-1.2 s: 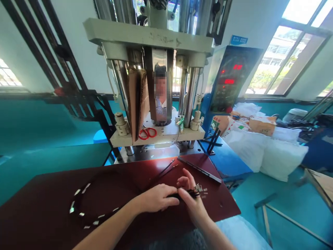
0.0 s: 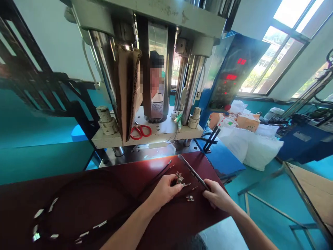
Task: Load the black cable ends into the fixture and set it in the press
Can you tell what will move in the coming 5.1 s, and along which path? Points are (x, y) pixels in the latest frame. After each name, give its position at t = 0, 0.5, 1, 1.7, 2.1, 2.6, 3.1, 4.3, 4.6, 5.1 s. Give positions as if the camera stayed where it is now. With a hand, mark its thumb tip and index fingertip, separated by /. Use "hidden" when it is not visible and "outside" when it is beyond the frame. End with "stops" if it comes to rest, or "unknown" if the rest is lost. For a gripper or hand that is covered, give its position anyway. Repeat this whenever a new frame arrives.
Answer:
bundle of black cables: (101, 221) (105, 220) (106, 220) stops
metal fixture bar: (195, 174) (189, 179) (190, 181) (185, 180) (189, 180) (187, 179) (186, 178) (187, 180) (186, 181) (184, 181)
left hand: (185, 185)/(180, 188) (188, 197)/(187, 203) (186, 187)/(184, 194) (189, 197)/(186, 204) (185, 186)/(183, 187) (188, 191)/(184, 194) (187, 190)/(184, 195) (183, 184)/(181, 189) (182, 182)/(178, 190) (181, 178)/(180, 184)
right hand: (204, 194)/(204, 193) (194, 183)/(185, 188) (194, 184)/(187, 188) (191, 188)/(186, 179) (193, 186)/(189, 177) (193, 187)/(188, 178) (192, 187)/(187, 178) (193, 188)/(188, 178) (192, 188)/(187, 179) (189, 188)/(184, 179)

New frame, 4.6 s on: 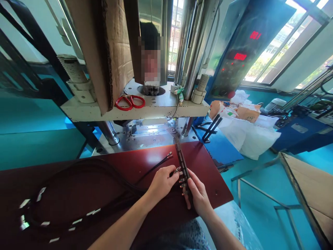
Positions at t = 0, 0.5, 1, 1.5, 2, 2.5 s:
left hand: (179, 171)/(175, 180) (178, 168)/(177, 174) (176, 169)/(173, 175) (168, 158)/(168, 167) (169, 160)/(169, 166) (169, 163)/(168, 170)

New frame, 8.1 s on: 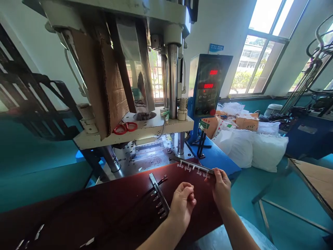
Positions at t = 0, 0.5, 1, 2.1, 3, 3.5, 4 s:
metal fixture bar: (193, 165) (190, 167) (194, 163) (184, 171) stops
white plastic runner: (194, 170) (192, 172) (194, 181) (195, 178) (196, 171) hidden hidden
left hand: (193, 187)/(189, 184) (189, 174)/(187, 173) (190, 185)/(186, 185) (181, 189)/(179, 188) (182, 184)/(182, 185) (153, 165)/(152, 166) (143, 166)/(142, 163)
right hand: (216, 168)/(214, 170) (213, 169)/(212, 171) (216, 165)/(215, 168) (200, 181)/(199, 186) (202, 175)/(201, 176) unknown

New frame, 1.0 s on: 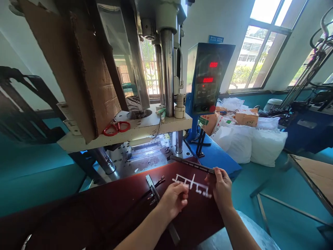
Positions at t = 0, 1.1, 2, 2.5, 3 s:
metal fixture bar: (193, 165) (182, 174) stops
white plastic runner: (193, 185) (193, 181) (195, 174) hidden hidden
left hand: (189, 188)/(184, 189) (179, 194)/(177, 193) (180, 188)/(180, 189) (149, 167)/(148, 168) (138, 169)/(137, 165)
right hand: (216, 167)/(215, 169) (199, 185)/(198, 190) (201, 178)/(200, 178) unknown

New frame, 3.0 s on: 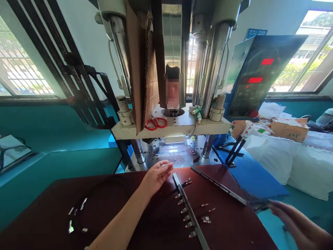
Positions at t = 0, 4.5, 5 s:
left hand: (169, 167)/(167, 162) (158, 146)/(162, 144) (161, 143)/(163, 142)

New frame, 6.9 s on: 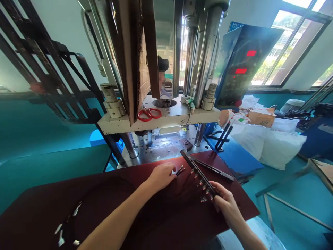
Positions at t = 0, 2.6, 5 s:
bundle of black cables: (127, 208) (134, 164) (134, 164)
left hand: (174, 175)/(174, 174) (160, 156)/(160, 160) (169, 138)/(169, 137)
right hand: (216, 200)/(207, 185) (177, 136)/(173, 134) (181, 140)/(175, 135)

